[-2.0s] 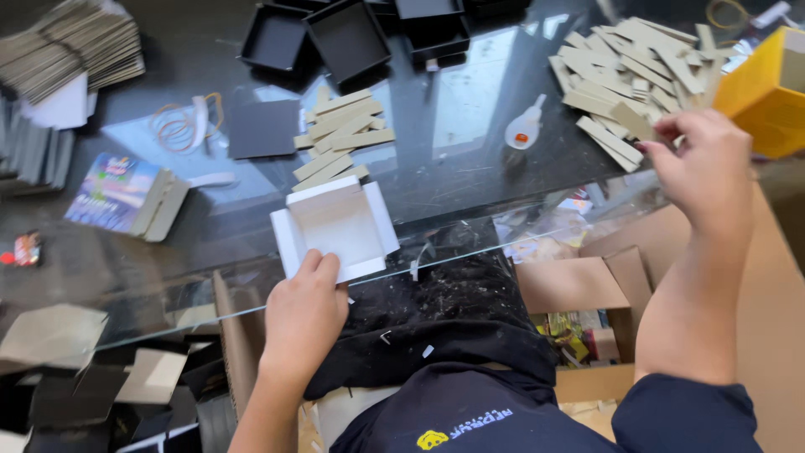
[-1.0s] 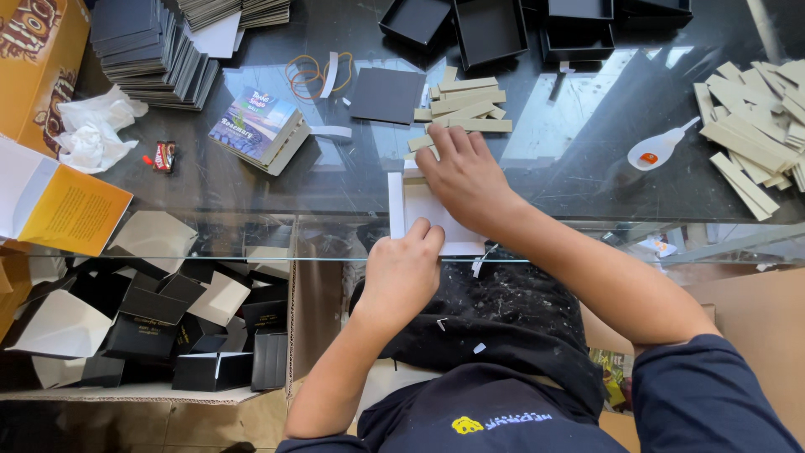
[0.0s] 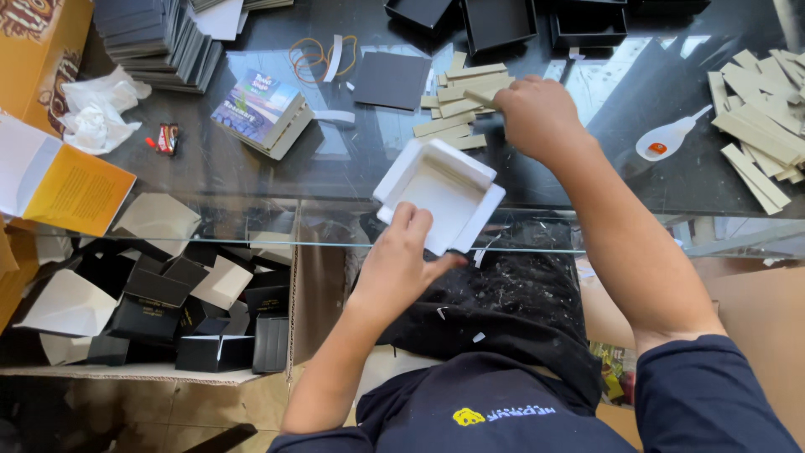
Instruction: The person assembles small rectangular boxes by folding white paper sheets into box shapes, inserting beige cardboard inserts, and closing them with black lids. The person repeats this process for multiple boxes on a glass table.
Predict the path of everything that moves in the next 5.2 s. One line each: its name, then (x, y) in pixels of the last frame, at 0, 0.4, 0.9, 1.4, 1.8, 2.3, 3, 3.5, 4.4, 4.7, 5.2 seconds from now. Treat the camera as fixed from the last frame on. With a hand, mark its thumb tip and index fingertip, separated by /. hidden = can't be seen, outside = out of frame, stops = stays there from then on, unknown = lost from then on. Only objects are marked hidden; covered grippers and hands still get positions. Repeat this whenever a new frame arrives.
small black paper box with white interior: (439, 196) (439, 202) (440, 201) (436, 202) (435, 202) (438, 203) (443, 197) (443, 196) (426, 165) (457, 180) (449, 176)
beige cardboard strip: (485, 99) (439, 213) (439, 200) (432, 200) (434, 203) (443, 211) (449, 220) (455, 226) hidden hidden hidden
left hand: (460, 262)/(426, 234) (438, 259)/(422, 204) (432, 259)/(420, 202) (436, 254)/(409, 171) (440, 255)/(413, 166) (434, 256)/(415, 170) (437, 250)/(430, 230) (432, 251)/(440, 227) (423, 205)/(376, 150) (431, 215)/(415, 176) (423, 214)/(415, 178)
right hand: (520, 114)/(510, 118) (465, 205)/(446, 207) (475, 195)/(459, 194) (462, 198)/(443, 199) (466, 201)/(441, 197) (473, 209)/(460, 211) (490, 207)/(475, 214) (479, 219)/(476, 216) (448, 201)/(446, 189) (457, 219)/(457, 202) (447, 223)/(455, 197)

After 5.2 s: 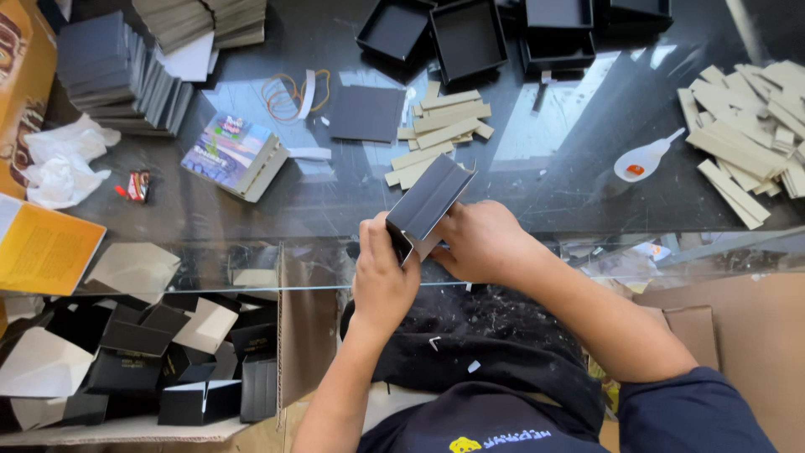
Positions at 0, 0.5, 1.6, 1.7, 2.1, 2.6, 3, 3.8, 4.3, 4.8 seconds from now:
small black paper box with white interior: (429, 206) (439, 213) (386, 220) (371, 213) (380, 215) (397, 226) (399, 225) (404, 215) (419, 217) (429, 218)
beige cardboard strip: hidden hidden (439, 137) (434, 132) (455, 155) (402, 237) (407, 244) hidden hidden hidden
left hand: (406, 247)/(394, 213) (404, 231)/(400, 205) (415, 276)/(432, 241) (396, 275)/(409, 239) (399, 276)/(385, 257) (395, 281)/(381, 230) (395, 280)/(394, 245) (404, 274)/(398, 255) (398, 254)/(380, 220) (399, 257)/(384, 226)
right hand: (431, 254)/(437, 226) (458, 212)/(475, 172) (460, 138)/(452, 122) (460, 134)/(459, 130) (478, 157)/(465, 156) (436, 226)/(420, 230) (439, 236)/(428, 242) (448, 247)/(446, 242) (419, 266)/(422, 235) (416, 276)/(441, 247)

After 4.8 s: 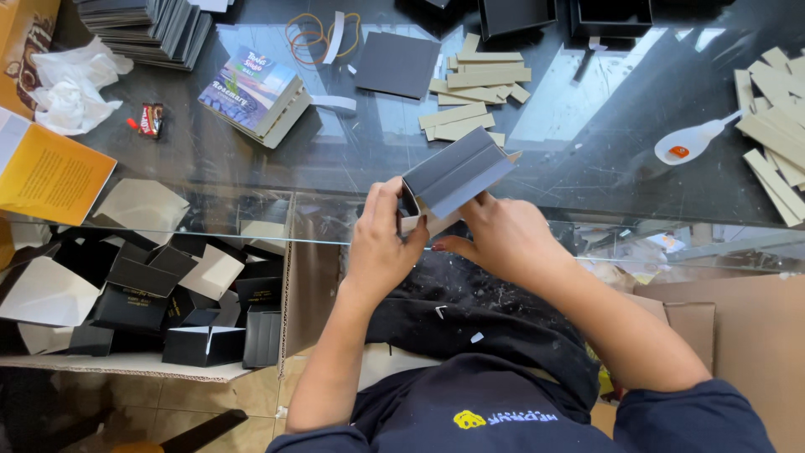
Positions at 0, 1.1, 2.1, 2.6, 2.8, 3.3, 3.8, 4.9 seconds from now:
small black paper box with white interior: (455, 181) (455, 182) (433, 168) (436, 164) (437, 165) (439, 177) (471, 189) (472, 187)
left hand: (419, 219)/(408, 184) (430, 211)/(395, 169) (414, 205)/(413, 205) (419, 213)/(426, 200) (416, 223)/(424, 219) (448, 239)/(452, 225) (448, 249)/(467, 231) (455, 226)/(455, 216)
right hand: (434, 240)/(463, 214) (475, 199)/(495, 140) (458, 185)/(453, 182) (462, 203)/(459, 206) (463, 206)/(462, 208) (467, 220)/(473, 221) (522, 207)/(514, 213) (487, 234)/(491, 221)

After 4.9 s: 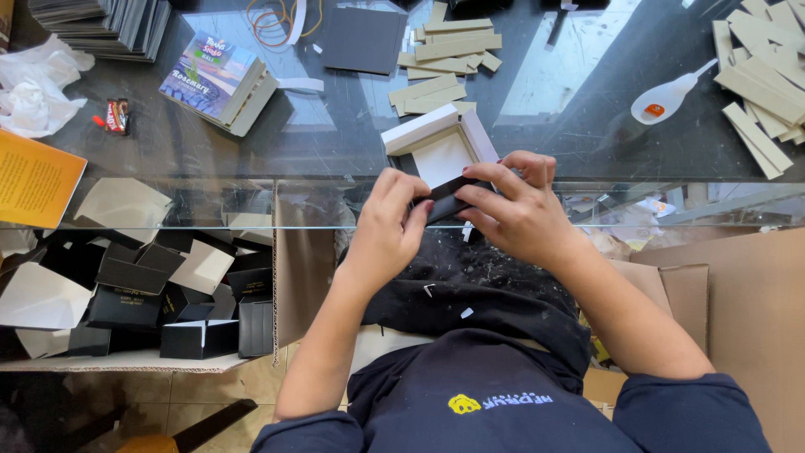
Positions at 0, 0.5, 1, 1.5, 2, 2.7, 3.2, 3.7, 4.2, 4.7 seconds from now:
small black paper box with white interior: (440, 161) (438, 165) (439, 171) (456, 170) (453, 171) (455, 181) (460, 192) (455, 191) (454, 187) (452, 181)
left hand: (426, 202)/(425, 192) (437, 228)/(431, 217) (447, 233)/(449, 222) (445, 221)/(446, 200) (435, 203)/(437, 197) (459, 239)/(460, 225) (441, 244)/(435, 243) (436, 218)/(445, 194) (444, 217)/(449, 208) (448, 229)/(446, 229)
right hand: (459, 208)/(462, 194) (469, 202)/(470, 191) (463, 216)/(471, 212) (493, 184)/(491, 186) (480, 186)/(480, 170) (474, 225)/(477, 222) (478, 242)/(503, 208) (477, 197)/(491, 207) (492, 217)/(489, 215) (486, 207)/(485, 205)

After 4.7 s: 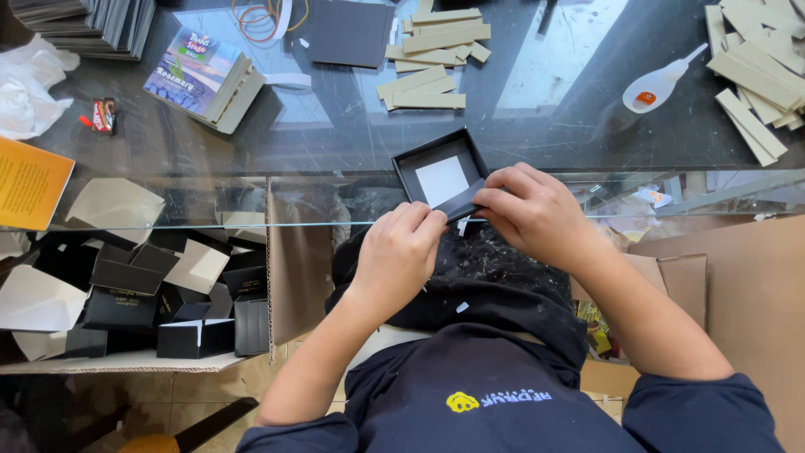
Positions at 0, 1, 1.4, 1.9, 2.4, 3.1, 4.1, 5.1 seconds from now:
small black paper box with white interior: (443, 176) (454, 181) (460, 188) (459, 188) (458, 186) (459, 186) (460, 191) (459, 193)
white glue bottle with orange label: (652, 91) (652, 91) (644, 91) (502, 163) (502, 160) (524, 169) (626, 92) (626, 92)
black square card: (350, 34) (350, 34) (350, 34) (350, 34) (350, 34) (350, 34) (350, 34) (484, 158)
left hand: (440, 225)/(438, 224) (465, 248)/(428, 221) (456, 252)/(426, 208) (458, 247)/(423, 213) (459, 247)/(425, 215) (458, 249)/(422, 217) (460, 254)/(431, 213) (457, 246)/(421, 180)
right hand: (477, 201)/(476, 200) (614, 150)/(643, 128) (622, 99)/(624, 95) (516, 160)/(502, 154) (520, 155)/(506, 157) (540, 170)/(528, 152) (355, 77)/(369, 10) (514, 140)/(512, 123)

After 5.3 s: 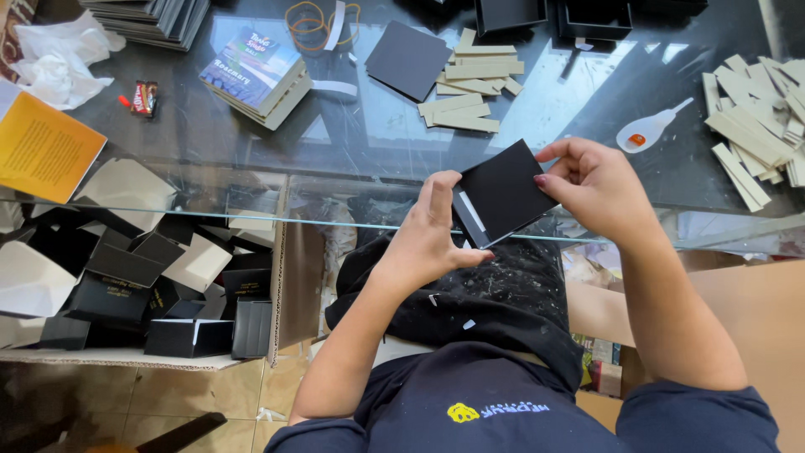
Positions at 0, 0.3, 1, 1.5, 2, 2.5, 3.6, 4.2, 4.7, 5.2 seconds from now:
small black paper box with white interior: (498, 201) (496, 203) (491, 203) (491, 202) (492, 206) (491, 205) (490, 207) (505, 203) (506, 203) (516, 207)
black square card: (508, 190) (509, 191) (493, 199) (491, 200) (495, 205) (493, 206) (492, 207) (506, 207) (508, 207) (520, 210)
left hand: (486, 255)/(460, 182) (482, 256)/(459, 182) (487, 258)/(467, 187) (502, 252)/(462, 194) (461, 190)/(487, 162) (468, 185)/(492, 164) (472, 186)/(488, 166) (471, 212)/(472, 177) (477, 212)/(472, 197) (486, 215)/(491, 172)
right hand: (542, 181)/(539, 162) (544, 185)/(538, 159) (523, 197)/(524, 186) (512, 193)/(517, 186) (509, 188)/(508, 184) (503, 200)/(507, 182) (505, 207)/(506, 182) (517, 207)/(523, 184) (520, 208)/(526, 180) (518, 215)/(534, 186)

